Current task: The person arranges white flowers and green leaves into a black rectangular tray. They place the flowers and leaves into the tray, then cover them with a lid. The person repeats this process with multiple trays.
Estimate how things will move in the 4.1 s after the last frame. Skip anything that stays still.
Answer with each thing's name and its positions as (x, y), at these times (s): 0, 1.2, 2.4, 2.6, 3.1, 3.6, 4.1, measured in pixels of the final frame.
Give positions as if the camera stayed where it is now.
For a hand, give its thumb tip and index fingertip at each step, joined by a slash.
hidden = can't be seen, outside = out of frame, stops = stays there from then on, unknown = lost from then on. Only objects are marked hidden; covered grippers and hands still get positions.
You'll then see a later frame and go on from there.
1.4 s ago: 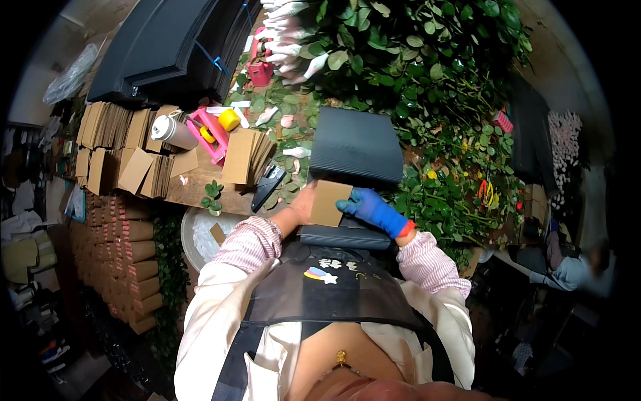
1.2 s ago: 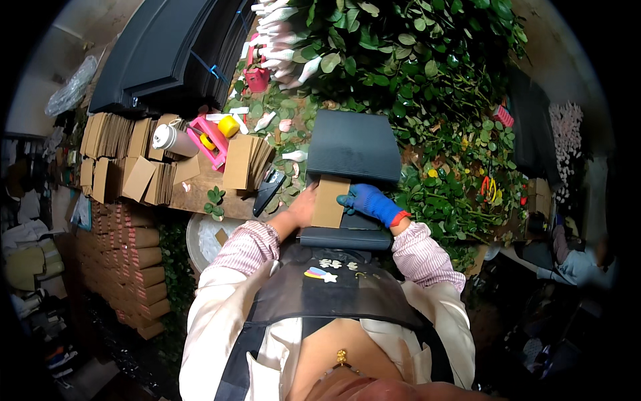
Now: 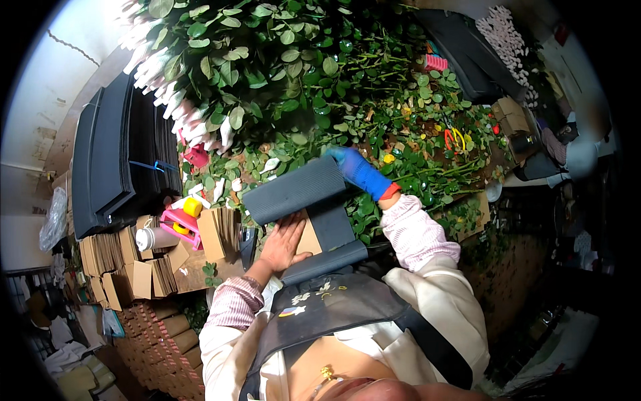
leafy rose with white sleeve: (325, 153) (359, 245) stops
bunch of leafy roses: hidden hidden outside (259, 40) (307, 155) (311, 166) hidden
right hand: (329, 161)/(320, 161) (377, 179)/(370, 162) outside (278, 23)/(279, 21) (326, 181)/(319, 176) (357, 169)/(356, 164) (319, 138)/(315, 132)

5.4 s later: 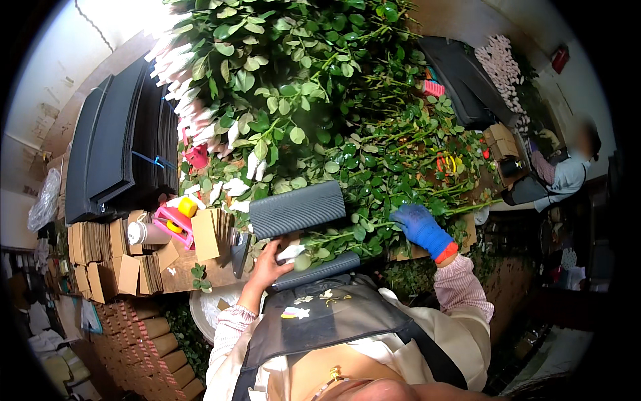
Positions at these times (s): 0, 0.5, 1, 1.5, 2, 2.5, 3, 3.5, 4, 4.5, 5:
leafy rose with white sleeve: (366, 231) (353, 239) (353, 239) (353, 239) (353, 239) (353, 239) (353, 239) hidden hidden hidden hidden
leafy rose with white sleeve: (290, 110) (290, 110) (344, 122) (295, 79) (286, 72) (239, 23) (345, 1) (340, 224) (353, 235) (348, 240) hidden
leafy rose with white sleeve: hidden hidden (336, 142) (336, 142) (336, 142) (336, 142) (336, 142) (336, 142) (336, 142) (337, 131) (349, 228)
left hand: (292, 264)/(283, 238) (294, 254)/(291, 249) (297, 254)/(294, 249) (293, 253)/(291, 248) (293, 254)/(288, 251) (290, 254)/(285, 252) (293, 252)/(287, 249) (290, 255)/(288, 249) (294, 256)/(287, 242) (292, 245)/(288, 240) (285, 250)/(282, 243)
right hand: (397, 225)/(392, 219) (323, 89)/(298, 76) (365, 104)/(344, 99) (310, 65)/(301, 64) (291, 79)/(287, 72) (221, 43)/(230, 37) (365, 1)/outside (361, 219)/(350, 219) (360, 227)/(358, 219) (346, 130)/(340, 119) (378, 222)/(360, 211)

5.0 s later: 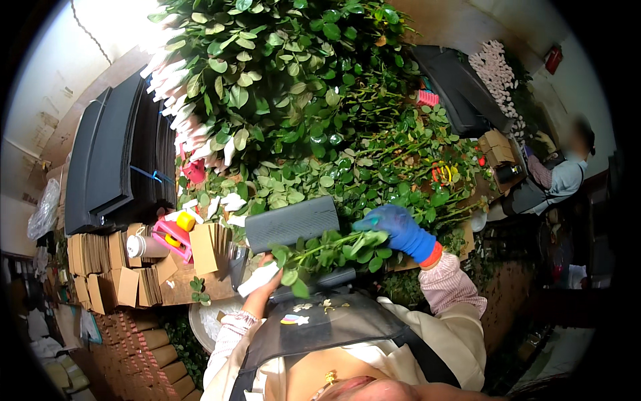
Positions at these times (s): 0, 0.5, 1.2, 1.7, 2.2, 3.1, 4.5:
leafy rose with white sleeve: hidden hidden (292, 11) (318, 101) (357, 232) (376, 228) (362, 241)
white mesh bud sleeve: hidden hidden hidden (189, 114) (278, 267) (292, 266) (287, 269)
left hand: (285, 263)/(281, 256) (297, 256)/(292, 244) (297, 259)/(292, 256) (295, 256)/(290, 254) (297, 262)/(294, 251) (273, 246)/(279, 242) (285, 267)/(280, 273)
right hand: (376, 235)/(357, 225) (369, 232)/(365, 220) (327, 26)/(322, 11) (398, 124)/(398, 105) (421, 219)/(414, 207) (315, 236)/(314, 221) (311, 263)/(313, 241)

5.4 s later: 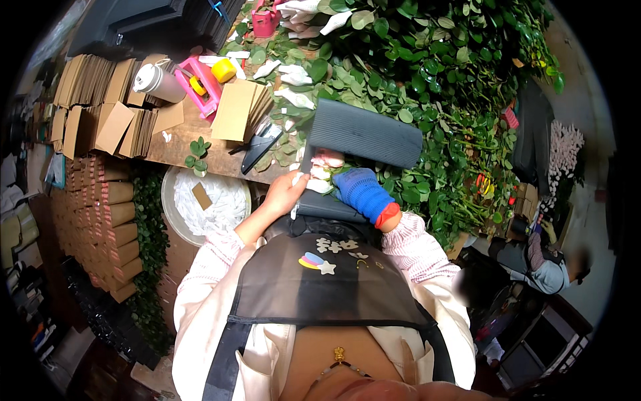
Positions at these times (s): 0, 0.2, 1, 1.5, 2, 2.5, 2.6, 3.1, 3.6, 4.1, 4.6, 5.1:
leafy rose with white sleeve: (399, 190) (398, 189) (397, 189) (399, 186) (410, 181) (416, 181) (415, 181) (415, 177) (413, 177) (407, 180) (396, 181) (382, 175)
white mesh bud sleeve: (296, 195) (247, 189) hidden hidden hidden hidden hidden hidden hidden hidden hidden hidden
left hand: (304, 177)/(304, 179) (249, 187)/(244, 187) (323, 186)/(313, 144) (325, 176)/(319, 151) (327, 170)/(325, 158) (330, 171)/(328, 157) (330, 171)/(328, 158) (328, 168)/(314, 144) (328, 170)/(317, 144) (328, 158)/(320, 147) stops
right hand: (332, 190)/(343, 185) (333, 190)/(341, 188) (330, 185)/(335, 176) (334, 179)/(339, 167) (348, 176)/(351, 160) (355, 179)/(361, 164) (355, 177)/(361, 162) (340, 164)/(347, 151) (342, 163)/(346, 147) (339, 167)/(347, 159) (335, 150)/(342, 148) (333, 177)/(333, 152)

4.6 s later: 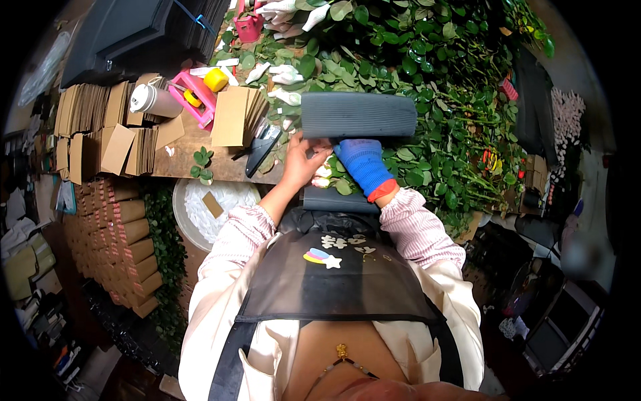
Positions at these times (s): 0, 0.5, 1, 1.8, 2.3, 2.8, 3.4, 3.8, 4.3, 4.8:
black corrugated wrapping sheet: (355, 130) (355, 130) (350, 137) (352, 122) (358, 171) (355, 158) (358, 136) (362, 133) (361, 138) (363, 141)
brown cardboard piece: (229, 118) (229, 118) (229, 118) (229, 118) (229, 118) (229, 118) (229, 118) (233, 121) (345, 161) (330, 158)
leafy rose with white sleeve: (401, 165) (385, 161) (385, 161) (385, 161) hidden hidden hidden hidden hidden hidden
left hand: (328, 154)/(322, 145) (327, 154)/(324, 141) (331, 150)/(320, 140) (327, 148)/(316, 138) (313, 152)/(309, 138) (343, 181)/(356, 144) (346, 172)/(361, 148) (350, 180)/(359, 154) (339, 176)/(346, 145) (324, 168)/(325, 163)
right hand: (335, 142)/(342, 139) (334, 169)/(332, 144) (344, 120)/(347, 71) (420, 108)/(414, 97) (373, 168)/(368, 141) (357, 187)/(353, 165) (261, 148)/(245, 130) (250, 133)/(240, 126) (351, 165)/(349, 160) (336, 164)/(352, 162)

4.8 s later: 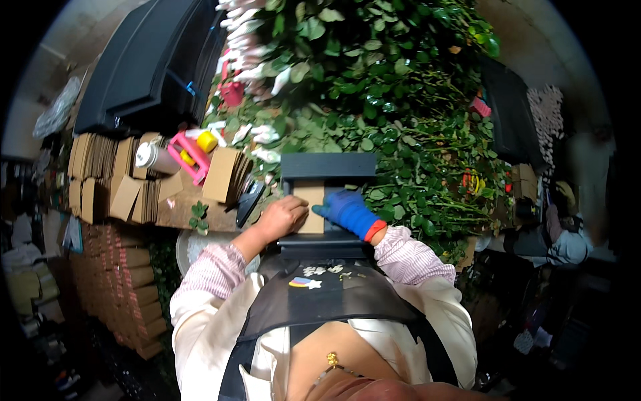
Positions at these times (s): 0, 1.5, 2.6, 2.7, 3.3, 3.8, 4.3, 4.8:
leafy rose with white sleeve: (325, 148) (363, 119) (373, 222) (373, 222) (373, 222) hidden hidden hidden
leafy rose with white sleeve: hidden hidden outside outside (404, 9) (380, 209) (369, 211) (373, 210)
leafy rose with white sleeve: hidden hidden hidden hidden (393, 9) (362, 190) (368, 197) (376, 195)
left hand: (304, 216)/(305, 211) (299, 219)/(303, 208) (303, 233)/(304, 220) (304, 232)/(305, 219) (305, 233)/(306, 221) (304, 233)/(300, 203) (300, 223)/(298, 203) (285, 219)/(300, 209)
right hand: (316, 212)/(332, 209) (390, 133)/(388, 121) (419, 23)/outside outside (446, 78)/(449, 60) (452, 208)/(444, 193) (439, 207)/(436, 196) (391, 211)/(390, 205)

